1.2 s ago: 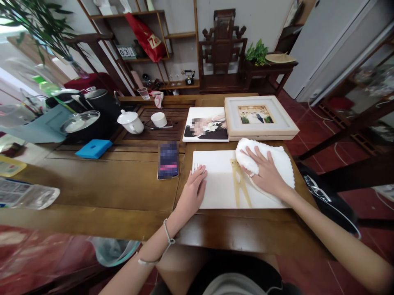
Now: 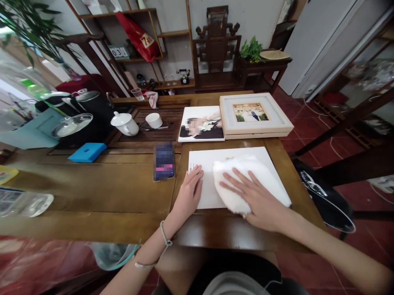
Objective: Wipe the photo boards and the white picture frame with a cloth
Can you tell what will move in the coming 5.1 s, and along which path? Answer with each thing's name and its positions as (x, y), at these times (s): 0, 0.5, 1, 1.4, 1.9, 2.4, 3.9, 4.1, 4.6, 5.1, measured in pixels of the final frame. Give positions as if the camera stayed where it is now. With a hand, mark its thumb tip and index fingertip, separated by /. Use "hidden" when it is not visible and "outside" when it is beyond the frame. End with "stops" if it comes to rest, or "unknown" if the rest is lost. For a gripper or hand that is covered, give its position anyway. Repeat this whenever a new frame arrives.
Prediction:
white cleaning cloth: (247, 185) (235, 197) (226, 193) (235, 180) (212, 157) (241, 185) (258, 194) (261, 171) (254, 159) (279, 194)
left hand: (201, 181)/(207, 173) (198, 180)/(206, 172) (194, 178)/(201, 168) (201, 182)/(208, 175) (201, 182)/(209, 180) stops
right hand: (245, 209)/(219, 183) (219, 224)/(205, 192) (203, 210)/(197, 182) (226, 201)/(214, 178) (207, 168)/(197, 157) (244, 210)/(219, 187) (263, 214)/(231, 190) (259, 190)/(240, 169) (246, 165)/(236, 152) (280, 212)/(253, 190)

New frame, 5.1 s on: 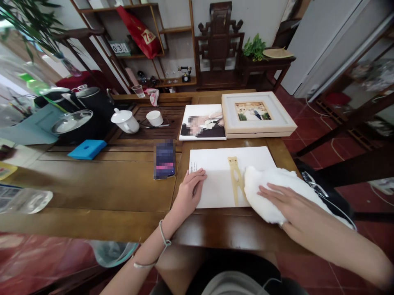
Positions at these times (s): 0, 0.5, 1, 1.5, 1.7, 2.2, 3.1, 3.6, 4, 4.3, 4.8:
white cleaning cloth: (282, 195) (271, 169) (268, 160) (281, 196) (270, 163) (285, 198) (239, 176) (234, 201) (270, 179) (260, 178) (246, 179)
left hand: (202, 182)/(209, 180) (202, 182)/(209, 179) (202, 182)/(209, 180) (202, 182)/(210, 180) (202, 182)/(210, 180) (202, 182)/(210, 180) (202, 182)/(208, 177) (194, 178)/(196, 171) (196, 182)/(193, 167) (195, 177)/(192, 164) (193, 171)/(194, 164)
right hand: (282, 214)/(255, 190) (267, 191)/(243, 167) (264, 178)/(245, 156) (286, 224)/(250, 193) (264, 184)/(244, 162) (285, 218)/(250, 189) (232, 197)/(215, 174) (233, 228)/(203, 205) (271, 201)/(245, 175) (252, 199)/(234, 173) (228, 204)/(221, 179)

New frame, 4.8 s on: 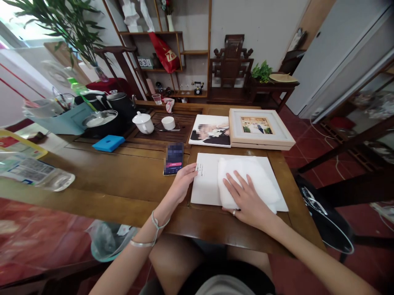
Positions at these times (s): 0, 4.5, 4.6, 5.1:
white cleaning cloth: (246, 183) (263, 195) stops
large dark photo board with white back: (236, 180) (192, 175) (194, 166) (200, 143)
small photo board with couple portrait: (211, 131) (206, 119) (206, 118) (203, 107)
left hand: (198, 171)/(200, 165) (180, 197)/(173, 189) (184, 185)/(177, 177) (197, 151)/(194, 150)
right hand: (228, 205)/(223, 181) (209, 122)/(201, 119) (211, 120)/(203, 118) (210, 110)/(207, 109)

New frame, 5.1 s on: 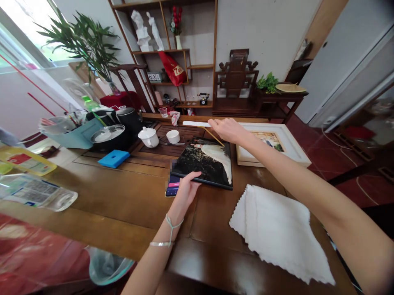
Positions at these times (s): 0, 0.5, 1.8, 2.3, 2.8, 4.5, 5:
white cleaning cloth: (278, 229) (278, 229) (278, 229) (278, 229) (278, 229) (288, 256) hidden
large dark photo board with white back: (205, 162) (211, 155) (213, 153) (216, 156) stops
small photo board with couple portrait: (208, 125) (209, 134) (215, 140) stops
white picture frame with wedding photo: (267, 142) (267, 142) (267, 142) (267, 142) (266, 141) (216, 186) (244, 224)
left hand: (202, 173)/(198, 171) (211, 157)/(204, 152) (217, 158)/(213, 161) (221, 163)/(218, 166) (249, 146)/(242, 148) (183, 214)/(173, 200) (210, 233)/(203, 216)
right hand: (216, 128)/(212, 126) (217, 139)/(211, 136) (210, 158)/(210, 149) (267, 140)/(263, 134) (291, 150)/(295, 147) (299, 225)/(297, 212) unknown

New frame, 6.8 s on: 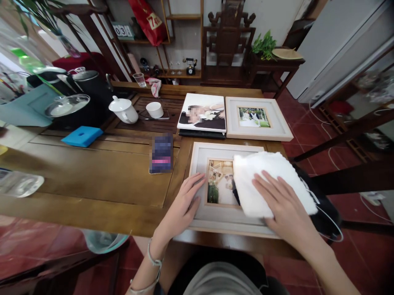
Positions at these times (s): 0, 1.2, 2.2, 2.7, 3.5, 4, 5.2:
white cleaning cloth: (271, 184) (257, 168) (280, 219) (262, 165) (261, 167) (266, 182) (256, 162)
left hand: (199, 198)/(210, 179) (197, 195)/(209, 179) (197, 194)/(209, 179) (197, 194)/(209, 179) (198, 194)/(209, 179) (198, 195)/(210, 180) (199, 183)/(209, 168)
right hand: (270, 211)/(251, 182) (249, 191)/(235, 168) (303, 249)/(258, 216) (255, 186)/(242, 164) (256, 189)/(240, 167) (282, 212)/(251, 186) (254, 183)/(237, 165)

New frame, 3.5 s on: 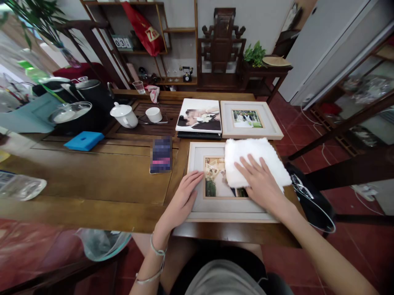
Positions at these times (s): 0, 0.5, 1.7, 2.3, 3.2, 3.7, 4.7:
white cleaning cloth: (255, 164) (261, 178) (251, 161) (239, 173) (245, 165) (240, 181) (265, 203)
left hand: (197, 190)/(207, 175) (197, 191)/(207, 177) (197, 180)/(206, 166) (197, 170)/(208, 159) (195, 169)/(206, 158) (194, 167)/(207, 159) (199, 168)/(208, 159)
right hand: (251, 184)/(235, 165) (275, 203)/(245, 181) (250, 179)/(232, 162) (254, 193)/(226, 180) (239, 184)/(224, 166) (224, 197)/(216, 180) (276, 227)/(244, 202)

